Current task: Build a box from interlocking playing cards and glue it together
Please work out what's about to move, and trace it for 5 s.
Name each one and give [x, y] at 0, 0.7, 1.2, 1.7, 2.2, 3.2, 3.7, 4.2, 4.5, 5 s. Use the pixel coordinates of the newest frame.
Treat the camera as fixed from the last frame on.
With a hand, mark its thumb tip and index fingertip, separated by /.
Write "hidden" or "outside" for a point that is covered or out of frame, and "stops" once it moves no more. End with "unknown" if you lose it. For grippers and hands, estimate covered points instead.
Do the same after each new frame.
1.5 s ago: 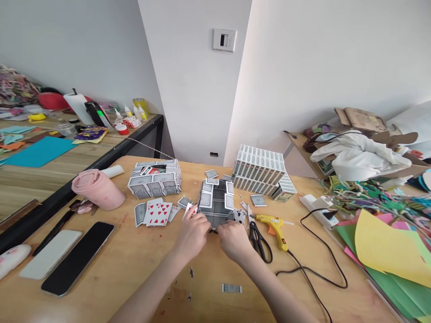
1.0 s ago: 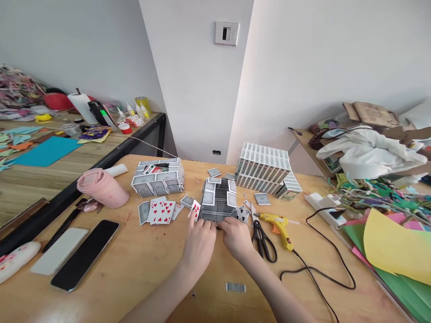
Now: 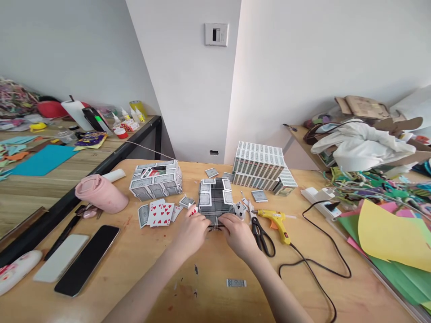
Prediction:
left hand: [206, 226]/[210, 230] [212, 226]/[215, 218] [216, 222]/[218, 217] [190, 213]/[190, 198] [218, 234]/[212, 213] [202, 232]/[206, 227] [200, 231]/[204, 227] [200, 234]/[205, 228] [203, 235]/[202, 222] [204, 234]/[202, 220]
right hand: [223, 225]/[217, 220] [224, 223]/[218, 214] [224, 221]/[218, 211] [247, 212]/[247, 200] [228, 237]/[226, 213] [229, 235]/[226, 214] [229, 235]/[224, 215] [215, 224]/[210, 209] [217, 224]/[215, 218] [212, 222]/[215, 216]

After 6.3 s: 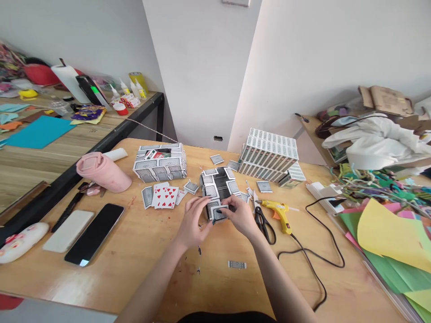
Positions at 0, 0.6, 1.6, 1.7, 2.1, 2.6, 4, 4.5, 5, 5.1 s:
open box of interlocked playing cards: [220, 192] [220, 193] [208, 196] [208, 197] [210, 200] [207, 202] stops
left hand: [210, 221]/[210, 200] [211, 221]/[210, 202] [222, 223]/[218, 211] [221, 220]/[219, 211] [224, 215]/[218, 217] [228, 209]/[222, 212] stops
right hand: [221, 209]/[224, 208] [228, 210]/[229, 211] [228, 207]/[223, 209] [227, 206]/[222, 209] [234, 225]/[235, 210] [232, 220]/[231, 214] [237, 219]/[233, 214] [281, 216]/[282, 209] [286, 215]/[285, 221] [286, 213]/[285, 221]

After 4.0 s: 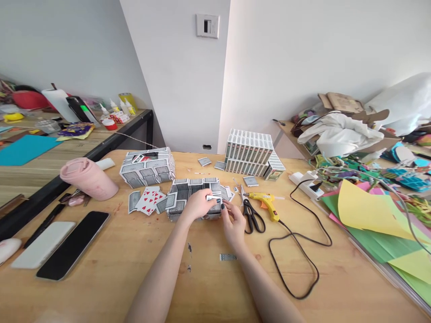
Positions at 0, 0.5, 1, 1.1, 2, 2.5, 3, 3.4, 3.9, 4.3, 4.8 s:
yellow hot glue gun: [267, 202] [266, 201] [267, 200] [266, 200] [267, 199] [266, 196] [262, 193] [241, 203] [239, 207] [242, 201] [236, 200]
left hand: [215, 201]/[211, 204] [215, 200]/[210, 201] [215, 201]/[210, 202] [215, 201]/[210, 202] [213, 200]/[209, 201] [214, 201]/[212, 196] [215, 201]/[211, 189] [215, 201]/[210, 193] [216, 200]/[211, 199] stops
right hand: [224, 209]/[221, 205] [267, 202]/[267, 197] [273, 204]/[274, 211] [273, 202]/[274, 212] [270, 204]/[271, 205] [268, 202]/[270, 202] [254, 199]/[255, 203] [231, 211]/[232, 206] [229, 214]/[229, 210] [232, 212]/[233, 208] [221, 211]/[228, 208]

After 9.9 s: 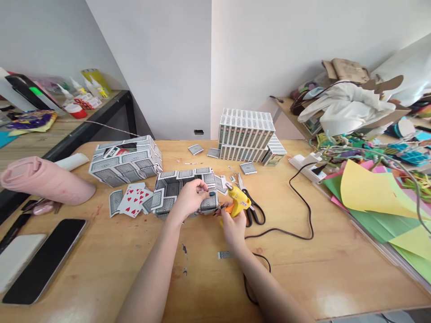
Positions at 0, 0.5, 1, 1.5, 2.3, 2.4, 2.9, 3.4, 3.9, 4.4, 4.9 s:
yellow hot glue gun: [238, 199] [236, 199] [240, 201] [262, 195] [239, 196] [236, 196] [237, 198] [234, 199] stops
left hand: [211, 194]/[207, 192] [211, 194]/[207, 192] [209, 193]/[205, 191] [208, 189]/[203, 179] [208, 190]/[201, 179] [208, 190]/[200, 179] [206, 191]/[203, 178] [209, 197]/[196, 191] [211, 195]/[201, 201] stops
right hand: [221, 209]/[225, 207] [219, 208]/[222, 206] [221, 208]/[226, 210] [247, 203]/[250, 198] unknown

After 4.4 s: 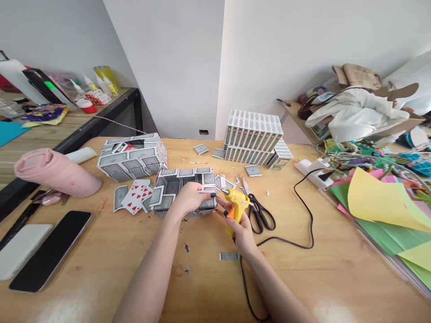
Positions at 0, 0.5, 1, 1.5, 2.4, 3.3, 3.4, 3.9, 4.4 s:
open box of interlocked playing cards: [185, 191] [184, 192] [184, 191] [185, 191] [186, 192] [194, 193] [196, 193] [207, 200] [210, 199]
yellow hot glue gun: [238, 201] [237, 200] [241, 198] [250, 200] [251, 200] [248, 205] [248, 204] [255, 205] [263, 201]
left hand: [217, 195]/[206, 201] [215, 193]/[207, 200] [215, 194]/[209, 199] [213, 193]/[210, 196] [166, 174]/[168, 169] [172, 179]/[174, 169] [174, 179]/[176, 171] [182, 185]/[186, 179] [184, 187]/[186, 182]
right hand: [226, 216]/[225, 206] [227, 216]/[226, 209] [227, 210]/[230, 206] [239, 210]/[238, 204] [239, 204]/[240, 210] [238, 207]/[234, 208] [238, 208]/[234, 209] [243, 204]/[243, 203] [255, 200]/[256, 197]

